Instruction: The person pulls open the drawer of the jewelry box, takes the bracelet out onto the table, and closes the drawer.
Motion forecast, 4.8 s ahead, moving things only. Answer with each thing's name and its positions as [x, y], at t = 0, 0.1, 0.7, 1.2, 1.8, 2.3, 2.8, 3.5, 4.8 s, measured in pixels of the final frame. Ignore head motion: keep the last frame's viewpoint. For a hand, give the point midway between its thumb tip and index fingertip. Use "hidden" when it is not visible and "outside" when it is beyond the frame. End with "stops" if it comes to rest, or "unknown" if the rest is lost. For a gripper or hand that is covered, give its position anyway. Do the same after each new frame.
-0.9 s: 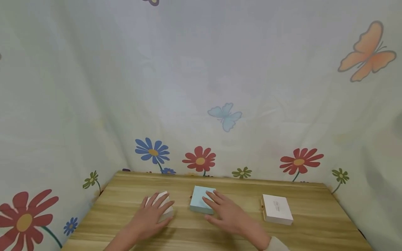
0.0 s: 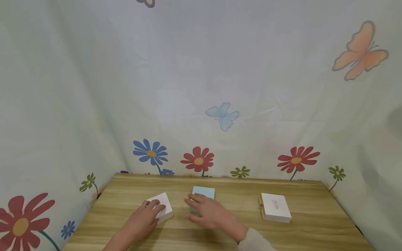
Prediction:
white jewelry box with drawer: [160, 207] [160, 207] [156, 208] [156, 207] [155, 208] [150, 207] [151, 206] [151, 206] [145, 207]
left hand: [159, 211] [158, 211] [158, 211] [163, 203] [157, 211] [145, 210] [156, 208] [155, 205] [140, 209]
right hand: [182, 204] [182, 204] [177, 206] [177, 206] [174, 207] [176, 207] [174, 205] [171, 201] [159, 203]

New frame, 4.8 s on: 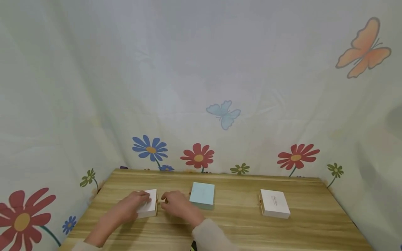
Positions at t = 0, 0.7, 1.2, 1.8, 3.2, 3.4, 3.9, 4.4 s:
left hand: [140, 205] [149, 203] stops
right hand: [159, 200] [158, 195] [157, 197] [158, 197] [165, 196] [166, 196] [169, 196] [170, 196]

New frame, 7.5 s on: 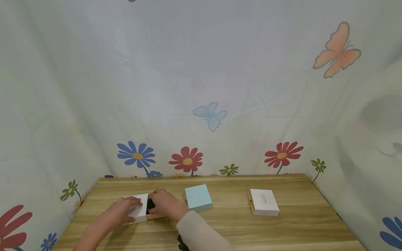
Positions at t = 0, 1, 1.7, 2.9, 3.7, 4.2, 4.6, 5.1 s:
pale translucent bangle bracelet: hidden [154, 204] [153, 203] [145, 211] [145, 229] [146, 234] stops
right hand: [147, 203] [148, 205] [148, 206] [140, 215] [137, 231] [139, 235] stops

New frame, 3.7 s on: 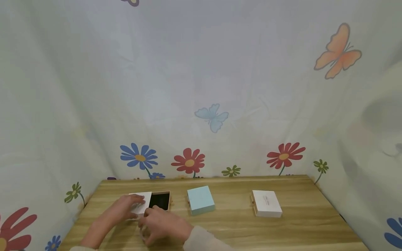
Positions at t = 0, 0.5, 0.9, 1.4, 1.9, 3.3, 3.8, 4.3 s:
right hand: [140, 233] [142, 236] [140, 238] [139, 237] [151, 213] [170, 205] [170, 202] [167, 202]

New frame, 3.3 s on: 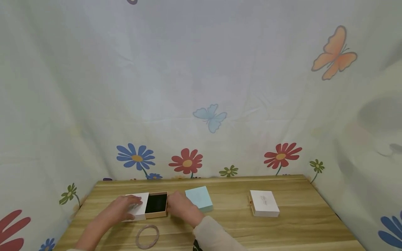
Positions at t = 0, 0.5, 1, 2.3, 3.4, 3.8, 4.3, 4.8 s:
left hand: [137, 210] [136, 209] [137, 209] [136, 209] [141, 208] [143, 207] [143, 207] [143, 202]
right hand: [167, 206] [167, 203] [164, 203] [145, 205] [154, 203] [167, 200] [193, 200] [211, 201]

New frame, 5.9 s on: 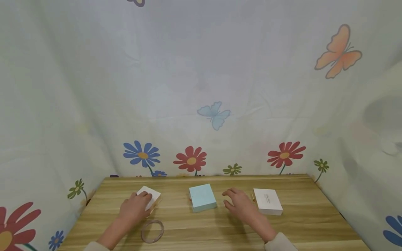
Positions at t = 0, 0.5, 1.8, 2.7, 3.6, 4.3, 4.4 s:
white jewelry box with drawer: [147, 199] [151, 200] [155, 202] stops
left hand: [149, 202] [147, 206] [152, 206] [151, 210] [155, 203] [187, 195] [190, 194]

